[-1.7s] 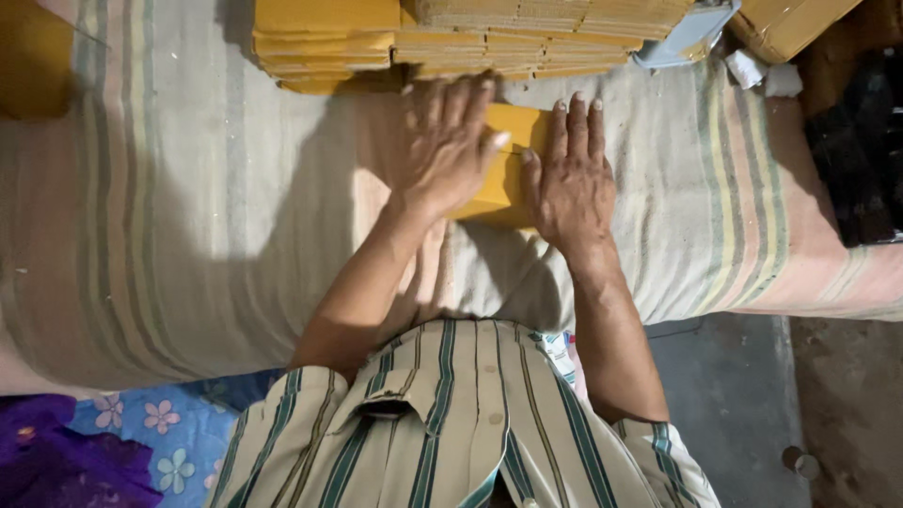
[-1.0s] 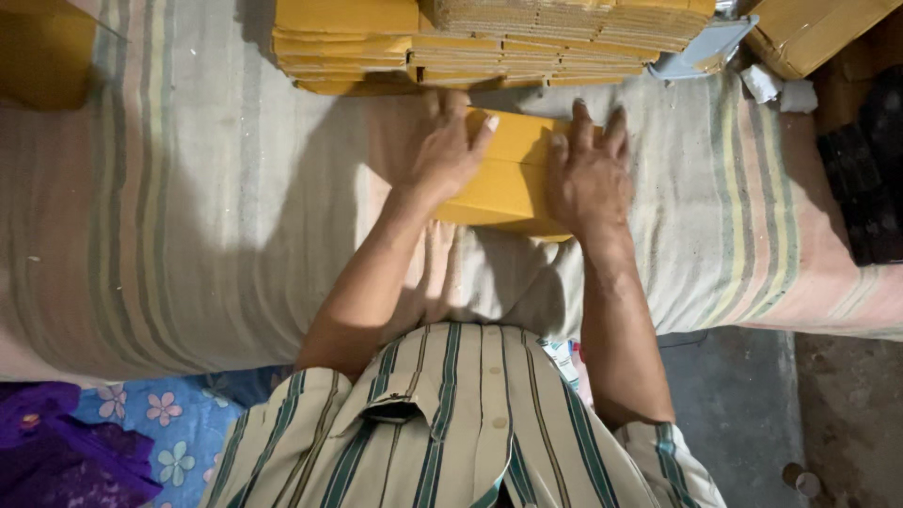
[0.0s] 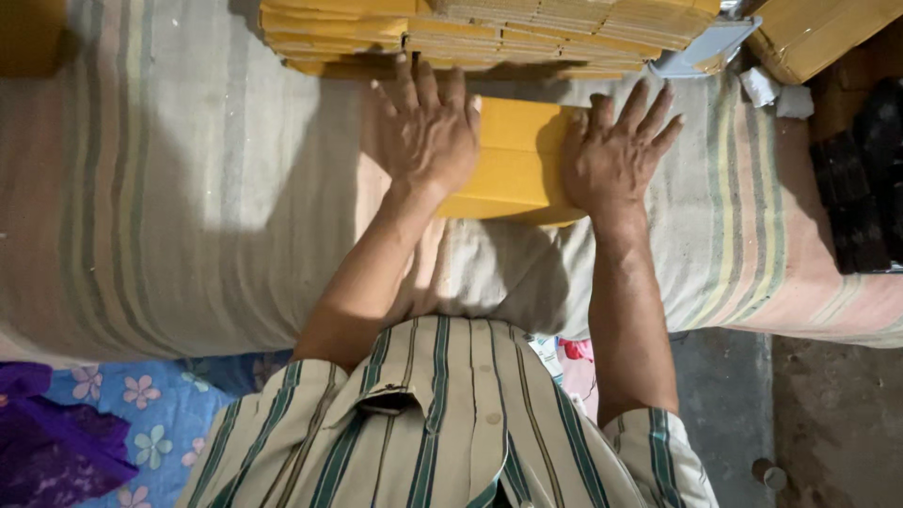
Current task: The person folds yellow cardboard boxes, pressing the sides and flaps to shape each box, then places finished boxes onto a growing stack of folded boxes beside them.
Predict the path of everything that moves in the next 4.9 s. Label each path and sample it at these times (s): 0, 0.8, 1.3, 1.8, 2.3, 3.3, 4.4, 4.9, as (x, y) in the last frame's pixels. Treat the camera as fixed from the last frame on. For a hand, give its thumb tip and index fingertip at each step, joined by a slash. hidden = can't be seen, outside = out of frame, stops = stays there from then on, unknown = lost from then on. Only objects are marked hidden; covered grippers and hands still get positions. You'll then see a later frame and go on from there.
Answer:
left hand: (479, 102)/(455, 61) (512, 105)/(491, 110) (507, 106)/(487, 110) (501, 101)/(483, 106) (471, 106)/(463, 102) (477, 98)/(466, 102) (486, 100)/(475, 96) (483, 100)/(477, 88)
right hand: (574, 114)/(601, 90) (521, 105)/(535, 120) (515, 104)/(532, 117) (532, 105)/(545, 118) (495, 101)/(505, 101) (560, 105)/(568, 116) (552, 107)/(566, 110) (518, 114)/(528, 108)

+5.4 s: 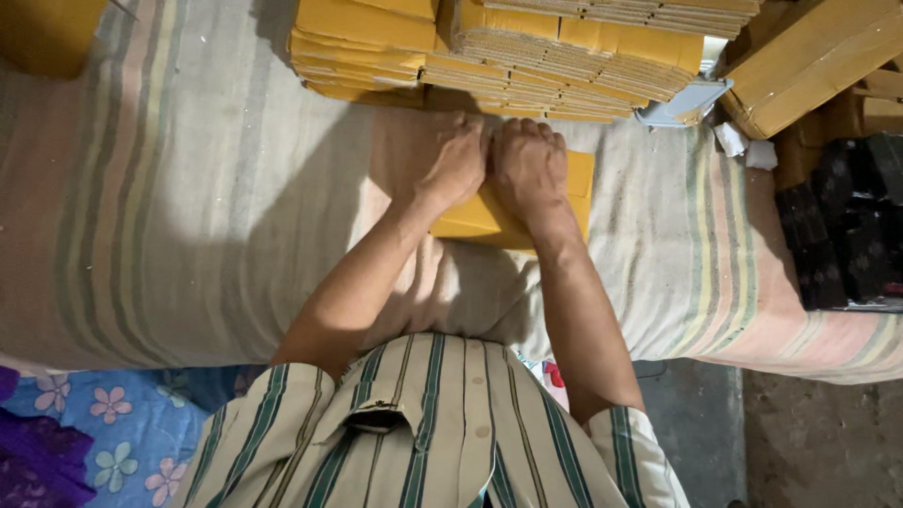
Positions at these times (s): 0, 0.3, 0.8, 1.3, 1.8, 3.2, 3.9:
left hand: (491, 132)/(489, 120) (501, 132)/(484, 129) (494, 143)/(479, 131) (502, 149)/(504, 137) (502, 265)/(504, 160) (477, 225)/(491, 168) (496, 180)/(479, 128)
right hand: (504, 144)/(516, 140) (560, 147)/(573, 155) (532, 146)/(556, 141) (532, 144)/(540, 145) (488, 236)/(535, 149) (509, 246)/(537, 180) (531, 191)/(569, 153)

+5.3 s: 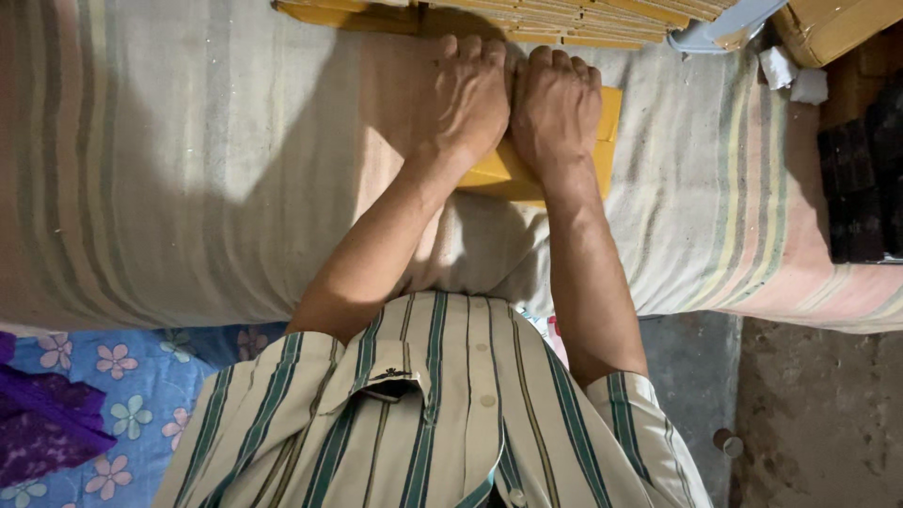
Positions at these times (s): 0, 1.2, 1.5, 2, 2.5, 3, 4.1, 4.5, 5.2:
left hand: (493, 67)/(499, 47) (481, 66)/(483, 50) (503, 73)/(511, 56) (503, 74)/(478, 29) (507, 78)/(471, 24) (493, 98)/(467, 48) (502, 108)/(487, 52) (519, 129)/(503, 69) (514, 125)/(485, 65)
right hand: (526, 66)/(539, 71) (582, 81)/(596, 70) (540, 84)/(552, 70) (558, 87)/(602, 42) (553, 106)/(631, 59) (581, 106)/(646, 62) (562, 109)/(616, 66) (545, 125)/(597, 82) (568, 143)/(608, 97)

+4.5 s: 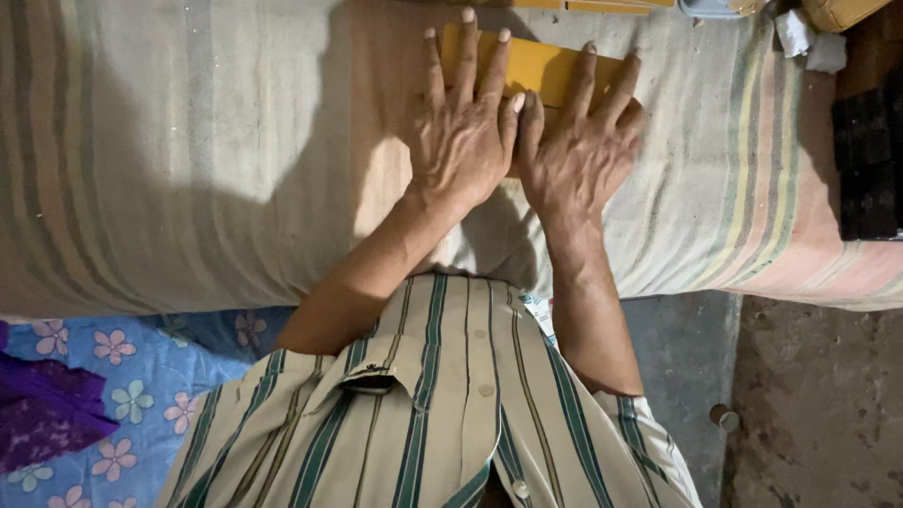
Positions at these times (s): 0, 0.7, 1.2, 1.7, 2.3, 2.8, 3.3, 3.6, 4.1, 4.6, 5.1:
left hand: (517, 99)/(500, 33) (512, 95)/(482, 29) (513, 76)/(483, 5) (521, 71)/(504, 2) (505, 40)/(500, 27) (515, 26)/(508, 26) (484, 56)/outside (498, 155)/(499, 86) (472, 183)/(479, 84) (505, 131)/(473, 61) (502, 87)/(489, 22)
right hand: (545, 94)/(600, 46) (569, 114)/(612, 63) (549, 86)/(594, 34) (554, 77)/(599, 24) (541, 39)/(548, 34) (525, 37)/(542, 45) (571, 90)/(635, 42) (489, 162)/(551, 68) (546, 164)/(567, 72) (535, 125)/(581, 67) (540, 87)/(579, 29)

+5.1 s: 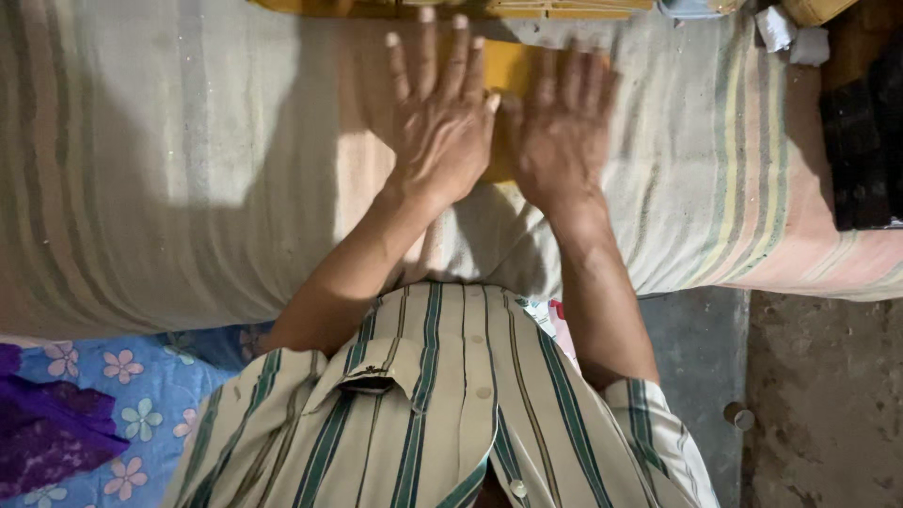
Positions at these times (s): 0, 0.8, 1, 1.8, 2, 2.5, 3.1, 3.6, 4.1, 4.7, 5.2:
yellow cardboard box: (515, 111) (504, 116) (508, 115) (508, 113) (509, 114) (510, 115) (499, 118) (502, 117) (506, 112) (510, 117) (514, 156)
left hand: (486, 98)/(470, 38) (464, 62)/(449, 22) (488, 69)/(472, 41) (473, 38)/(458, 51) (484, 39)/(471, 40) (488, 46)/(458, 35) (434, 61)/(404, 0) (459, 74)/(447, 17) (478, 75)/(410, 3) (454, 87)/(444, 75) (449, 160)/(430, 117)
right hand: (521, 97)/(555, 40) (538, 72)/(565, 34) (509, 67)/(534, 41) (528, 33)/(540, 63) (500, 43)/(511, 58) (526, 54)/(562, 32) (556, 75)/(594, 25) (549, 77)/(579, 25) (546, 80)/(606, 33) (572, 92)/(592, 85) (562, 182)/(587, 149)

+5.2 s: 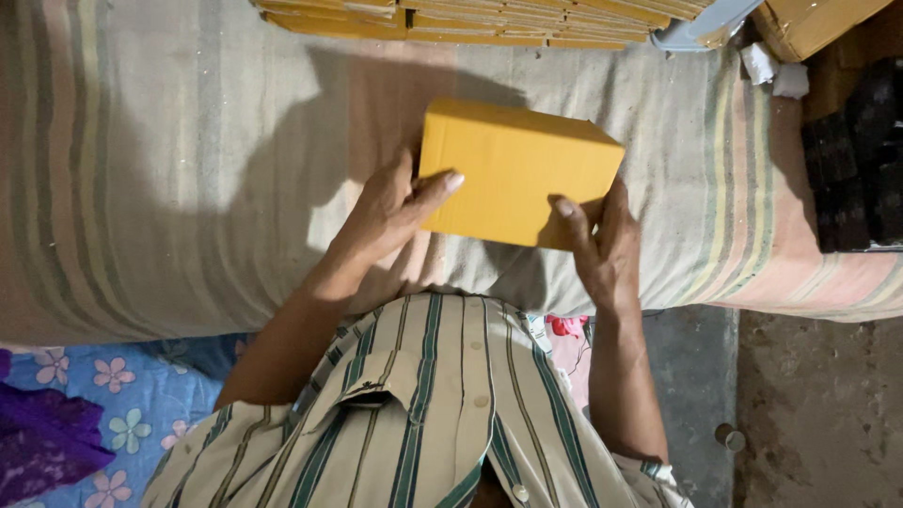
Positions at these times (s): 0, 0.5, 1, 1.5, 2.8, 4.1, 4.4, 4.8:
yellow cardboard box: (518, 174) (507, 128) (507, 139) (503, 144) (496, 146) (494, 157) stops
left hand: (454, 176)/(435, 133) (424, 160)/(444, 127) (390, 167)/(377, 99) (429, 170)/(424, 118) (431, 186)/(455, 151) (431, 159)/(444, 126) (420, 159)/(439, 125) (403, 175)/(401, 106)
right hand: (564, 200)/(589, 169) (556, 228)/(593, 166) (648, 178)/(620, 145) (564, 152)/(574, 108) (554, 155)/(575, 111) (565, 149)/(555, 140) (544, 143)/(568, 104) (407, 134)/(436, 77)

